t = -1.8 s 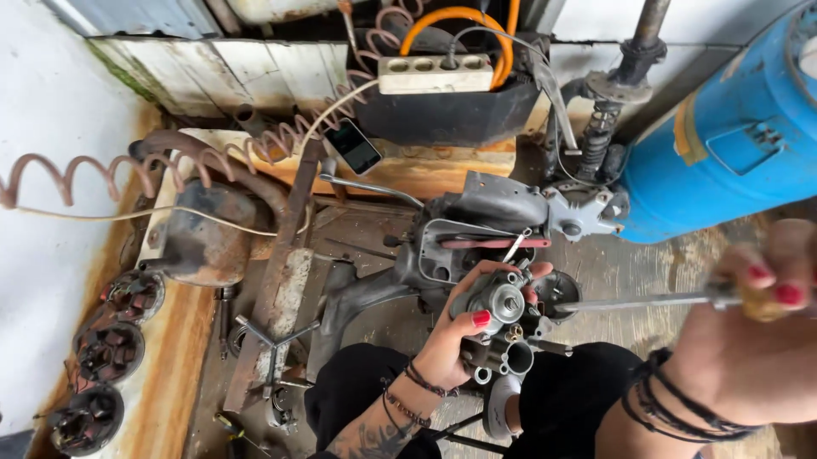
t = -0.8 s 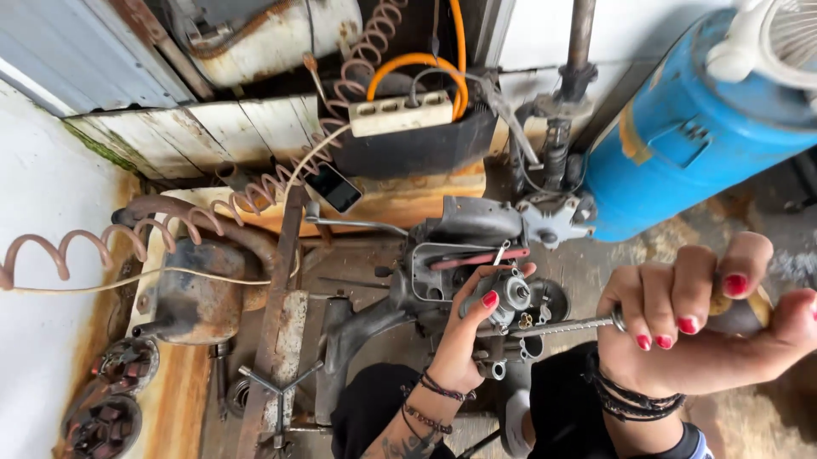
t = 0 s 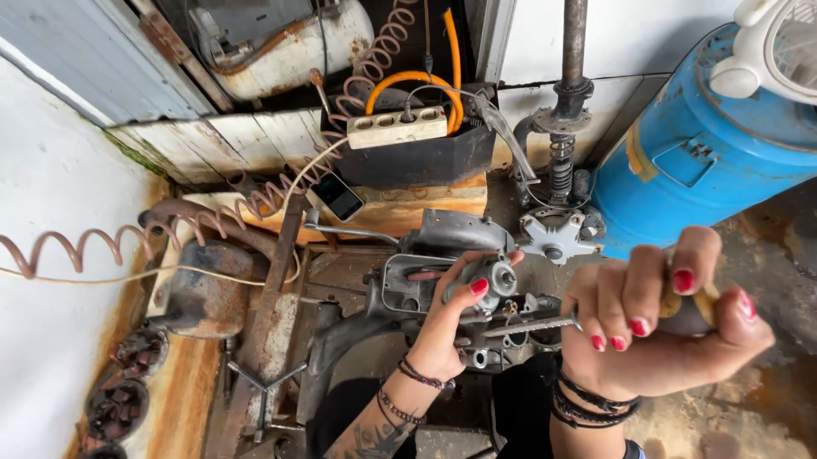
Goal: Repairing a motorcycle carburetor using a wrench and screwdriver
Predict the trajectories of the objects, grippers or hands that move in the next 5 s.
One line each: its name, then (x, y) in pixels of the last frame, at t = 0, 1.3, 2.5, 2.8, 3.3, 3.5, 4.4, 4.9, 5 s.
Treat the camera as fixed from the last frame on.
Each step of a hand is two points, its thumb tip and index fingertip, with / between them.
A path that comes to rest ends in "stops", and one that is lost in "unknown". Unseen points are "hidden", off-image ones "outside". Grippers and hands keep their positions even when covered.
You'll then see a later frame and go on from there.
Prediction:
gray metal carburetor: (493, 303) (462, 283) (460, 283) (462, 283) (459, 281) (459, 280) (456, 285) stops
screwdriver with yellow and black handle: (571, 320) (517, 269) (528, 279) (535, 280) (514, 255) (522, 254) (533, 290) (523, 288) (509, 282)
left hand: (490, 281)/(498, 262) (455, 272)/(472, 250) (457, 278)/(467, 248) (458, 278)/(467, 249) (452, 277)/(466, 248) (448, 270)/(465, 249) (455, 279)/(464, 251) stops
right hand: (732, 301)/(680, 295) (613, 264)/(600, 270) (621, 281)/(618, 277) (630, 281)/(626, 278) (620, 243)/(594, 262) (623, 247)/(594, 262) (601, 279)/(607, 310) (593, 281)/(596, 314) (590, 277)/(578, 302)

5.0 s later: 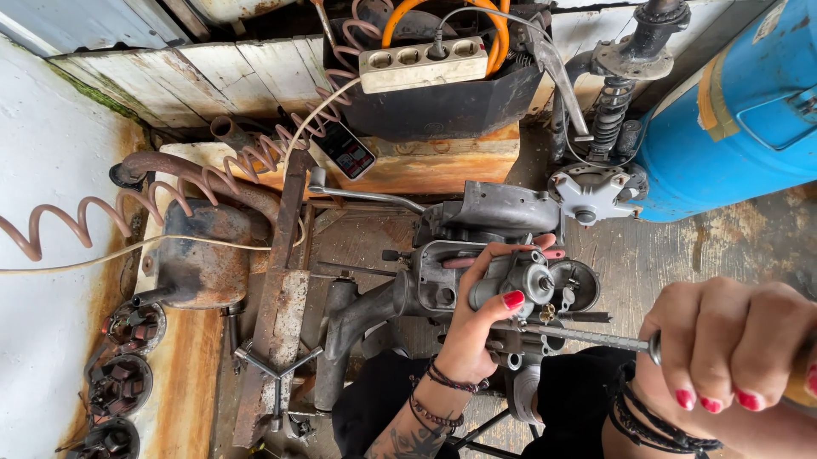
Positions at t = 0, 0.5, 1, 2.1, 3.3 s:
screwdriver with yellow and black handle: (648, 347) (660, 351) (642, 337) (649, 361) (657, 366)
left hand: (523, 298)/(528, 257) (526, 302)/(529, 258) (522, 296)/(531, 257) (528, 303)/(521, 257) (542, 313)/(541, 268)
right hand: outside/(794, 413) (807, 384)/(790, 414) (816, 362)/(800, 387) (762, 391)/(777, 425) (792, 412)/(781, 435)

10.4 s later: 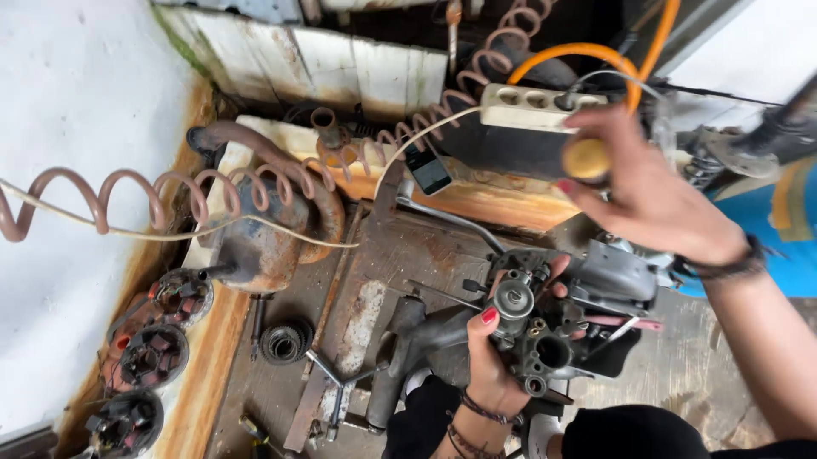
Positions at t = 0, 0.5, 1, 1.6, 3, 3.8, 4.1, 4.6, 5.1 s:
gray metal carburetor: (529, 325) (618, 350) (716, 388) (732, 377) (676, 358) (669, 352) (665, 351) stops
screwdriver with yellow and black handle: (587, 161) (737, 302) outside outside outside outside outside (811, 372) (815, 384)
left hand: (497, 309)/(521, 277) (605, 331)/(611, 304) (728, 398)/(714, 346) (742, 382)/(732, 334) (667, 348)/(656, 322) (664, 348)/(657, 320) (660, 343)/(653, 316) stops

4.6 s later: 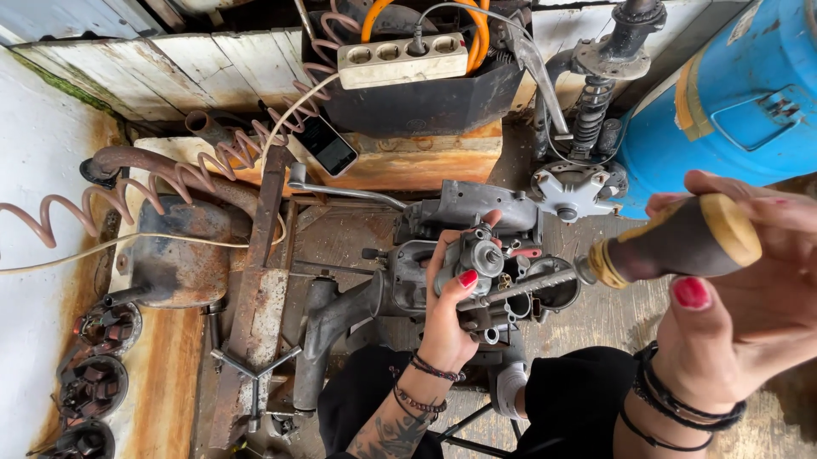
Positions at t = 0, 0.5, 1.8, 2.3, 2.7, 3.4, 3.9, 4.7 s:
screwdriver with yellow and black handle: (582, 270) (588, 282) (585, 291) (580, 292) (585, 292) (575, 281) (584, 288) (575, 273)
right hand: (692, 283)/(752, 219) (677, 315)/(756, 225) (693, 339)/(763, 260) (686, 328)/(754, 268) (706, 330)/(762, 265) (686, 333)/(748, 250) (678, 325)/(753, 259) (679, 294)/(741, 226)

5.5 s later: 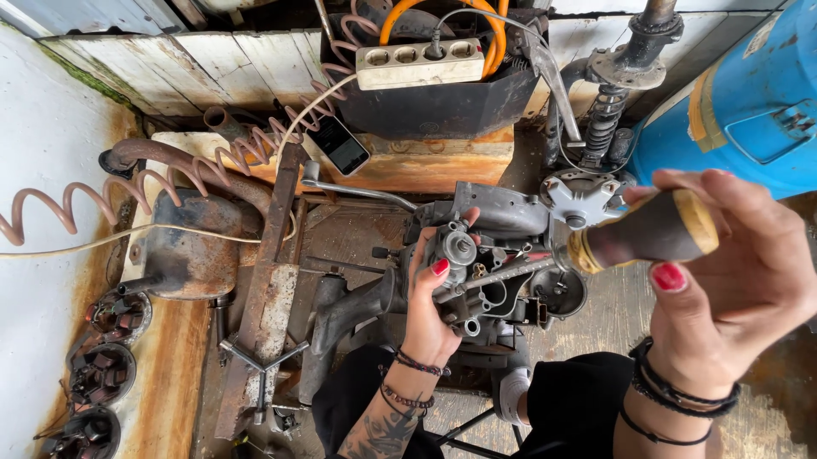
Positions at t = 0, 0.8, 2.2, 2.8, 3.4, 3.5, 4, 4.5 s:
gray metal carburetor: (465, 273) (398, 280) (421, 272) (418, 271) stops
screwdriver with yellow and black handle: (563, 256) (540, 287) (483, 292) (487, 295) (483, 291) (485, 295) (487, 302) (477, 301)
left hand: (450, 263)/(457, 237) (417, 278)/(401, 247) (445, 273)/(420, 245) (439, 268)/(420, 239) stops
right hand: (669, 272)/(707, 187) (575, 306)/(551, 273) (448, 297)/(450, 295) (445, 307)/(455, 289) (449, 301)/(458, 279) (451, 300)/(456, 281) (447, 307)/(460, 293) (445, 305)/(468, 299)

